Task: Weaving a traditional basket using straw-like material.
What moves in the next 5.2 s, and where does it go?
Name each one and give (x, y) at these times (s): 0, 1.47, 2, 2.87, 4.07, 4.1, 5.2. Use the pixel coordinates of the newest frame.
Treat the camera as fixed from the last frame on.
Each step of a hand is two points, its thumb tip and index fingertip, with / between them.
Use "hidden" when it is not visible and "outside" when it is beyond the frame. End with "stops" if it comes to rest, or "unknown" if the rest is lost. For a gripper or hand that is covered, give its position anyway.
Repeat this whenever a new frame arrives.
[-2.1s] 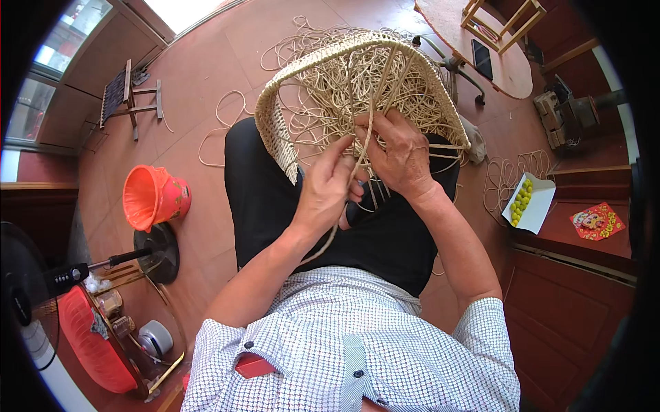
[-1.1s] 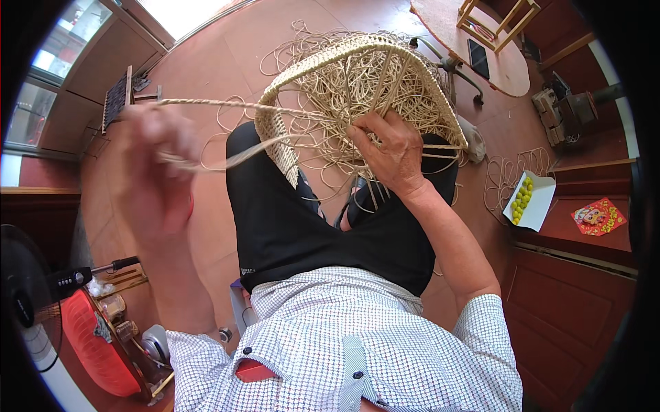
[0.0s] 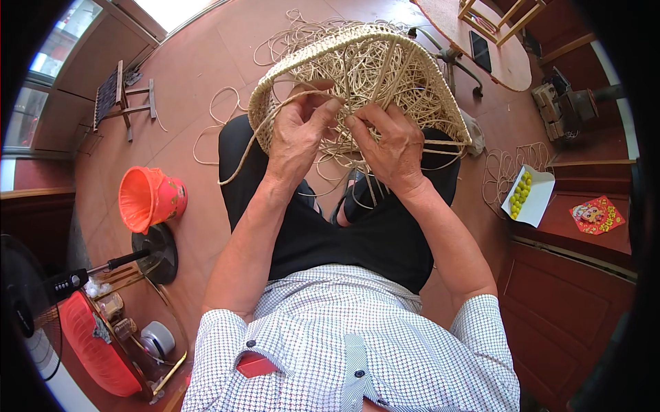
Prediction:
partly woven straw basket: (356, 98) (355, 97) (352, 103) (364, 96) (348, 96) (349, 97) (348, 111)
straw weaving strand: (289, 100) (284, 91) (294, 99) (336, 151) (235, 68) (239, 67) (306, 83)
left hand: (337, 99)/(336, 92) (334, 126)/(331, 117) (350, 141)/(338, 141) (326, 165)/(328, 186) (225, 71)/(225, 80) (230, 72)/(229, 80) (338, 131)/(336, 91)
right hand: (351, 121)/(360, 119) (354, 124)/(356, 114) (370, 135)/(362, 107) (364, 137)/(351, 129) (353, 103)/(361, 101) (353, 104)/(361, 102) (358, 130)/(354, 116)

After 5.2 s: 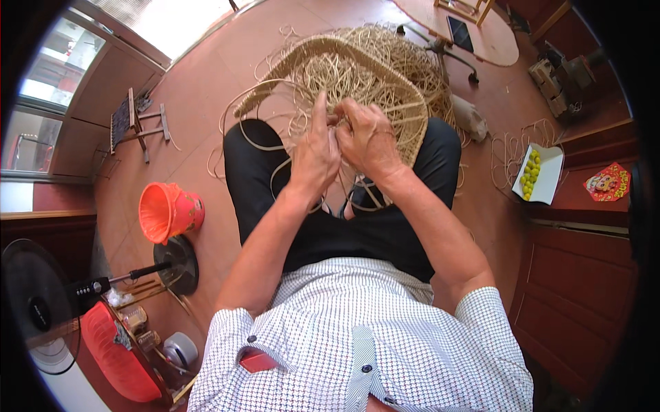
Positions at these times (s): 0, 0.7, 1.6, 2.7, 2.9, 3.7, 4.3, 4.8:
straw weaving strand: (294, 88) (304, 132) (280, 142) (192, 137) (308, 143) (317, 131) (281, 93) (323, 106)
left hand: (330, 127)/(321, 91) (292, 129)/(293, 117) (321, 140)/(300, 104) (185, 106)/(168, 79) (311, 140)/(292, 107) (308, 141)/(306, 127) (256, 104)/(263, 71) (321, 101)/(315, 94)
right hand: (347, 124)/(342, 112) (331, 118)/(335, 107) (337, 117)/(336, 112) (328, 111)/(336, 109) (329, 113)/(333, 111) (330, 125)/(336, 113) stops

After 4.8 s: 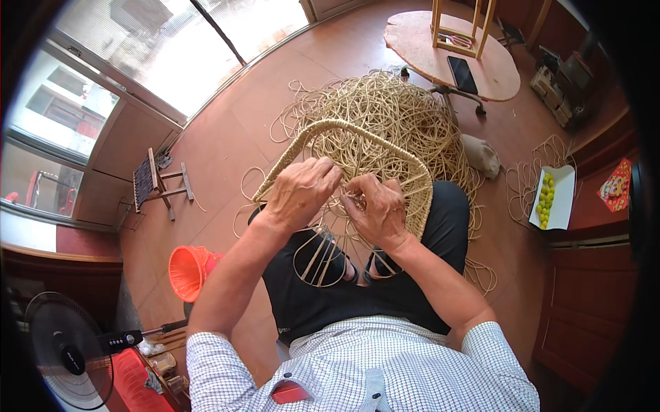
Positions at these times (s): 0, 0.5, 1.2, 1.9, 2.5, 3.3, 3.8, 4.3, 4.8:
partly woven straw basket: (345, 183) (349, 184) (354, 194) (367, 205) (365, 205) (363, 208) (365, 206) (371, 204) (376, 202)
straw weaving strand: (337, 185) (336, 144) (343, 151) (348, 200) (352, 218) (365, 218) (360, 199) (360, 217) (364, 222)
left hand: (335, 180)/(329, 175) (332, 119)/(322, 115) (340, 126)/(328, 123) (336, 191)/(329, 193) (338, 205)/(334, 196) (355, 197)/(347, 187) (329, 196)/(343, 181) (344, 214)/(362, 197) (349, 217)/(362, 206)
right hand: (347, 198)/(352, 191) (352, 200)/(356, 194) (359, 212)/(365, 210) (352, 207)/(371, 193) (355, 233)/(378, 229) (364, 245)/(374, 229) (362, 246)/(372, 234) stops

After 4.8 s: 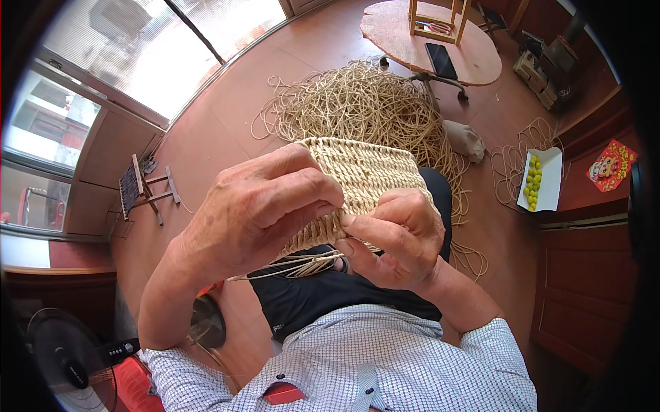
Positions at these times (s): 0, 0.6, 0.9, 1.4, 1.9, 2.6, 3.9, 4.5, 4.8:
partly woven straw basket: (351, 194) (347, 196) (345, 194) (339, 193) (305, 188) (306, 190) (297, 174) (305, 174) (313, 183)
straw weaving strand: (339, 214) (350, 218) (344, 211) (348, 209) (284, 212) (289, 210) (386, 173) (374, 110) (340, 212)
left hand: (325, 210)/(336, 199) (330, 214)/(339, 204) (325, 199)/(326, 193) (333, 205)/(363, 170) (333, 271)/(348, 246) (330, 195)/(332, 166) (340, 186)/(329, 181) (324, 217)/(328, 195) (328, 249)/(327, 230)
right hand: (340, 236)/(345, 226) (338, 238)/(361, 223) (338, 237)/(369, 217) (337, 233)/(367, 209) (339, 200)/(340, 170) (355, 196)/(344, 164) (342, 151)/(349, 133) (343, 162)/(352, 147) (342, 201)/(355, 177)

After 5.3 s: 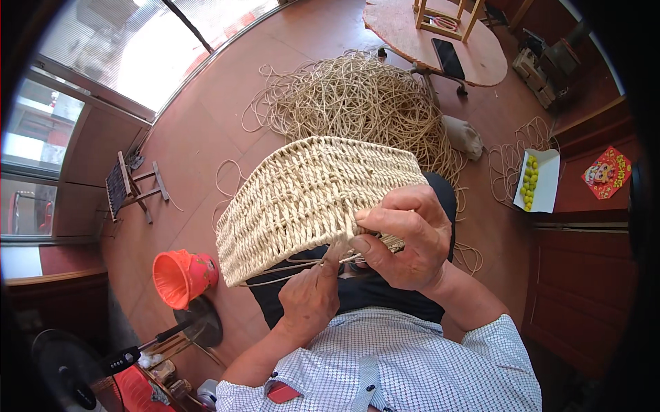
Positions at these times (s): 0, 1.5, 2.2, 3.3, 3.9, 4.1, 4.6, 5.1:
partly woven straw basket: (320, 201) (317, 204) (316, 202) (314, 196) (312, 194) (312, 193) (315, 185) (324, 178)
straw weaving strand: (342, 235) (332, 244) (331, 246) (329, 237) (331, 231) (331, 231) (340, 212) (344, 202)
left hand: (328, 269)/(336, 241) (324, 271)/(332, 244) (322, 270)/(332, 241) (327, 266)/(333, 236) (327, 265)/(332, 235) (329, 262)/(333, 233) (327, 259)/(332, 222) (324, 256)/(333, 221)
right hand: (354, 236)/(360, 218) (349, 243)/(349, 219) (349, 225)/(350, 218) (348, 220)/(335, 199) (352, 210)/(327, 195) (355, 207)/(325, 193) (344, 190)/(345, 174) (341, 237)/(346, 199)

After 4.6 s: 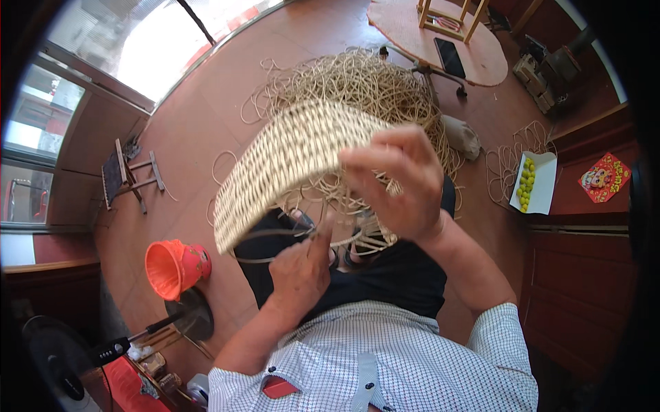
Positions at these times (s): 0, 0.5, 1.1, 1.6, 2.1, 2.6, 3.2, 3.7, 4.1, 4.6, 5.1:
partly woven straw basket: (315, 170) (323, 164) (319, 164) (325, 160) (330, 165) stops
straw weaving strand: (338, 201) (343, 189) (342, 171) (338, 159) (319, 150) (333, 182) (334, 202) (284, 202) (322, 197) (337, 194) (305, 217)
left hand: (324, 248)/(330, 210) (321, 246)/(331, 209) (314, 227)/(326, 204) (328, 207)/(327, 198) (322, 187)/(322, 182) (335, 203)/(328, 208) (331, 212)/(335, 215) (275, 166)/(299, 179) (316, 199)/(323, 181) (346, 197)/(351, 207) (287, 233)/(289, 250)
right hand: (345, 173)/(347, 155) (339, 223)/(345, 184) (341, 195)/(342, 181) (339, 174)/(343, 169) (327, 144)/(332, 139) (345, 181)/(337, 164) (337, 183)/(336, 173) (336, 181)/(334, 174) (337, 187)/(330, 172) (348, 180)/(335, 173) (333, 181)/(333, 171)

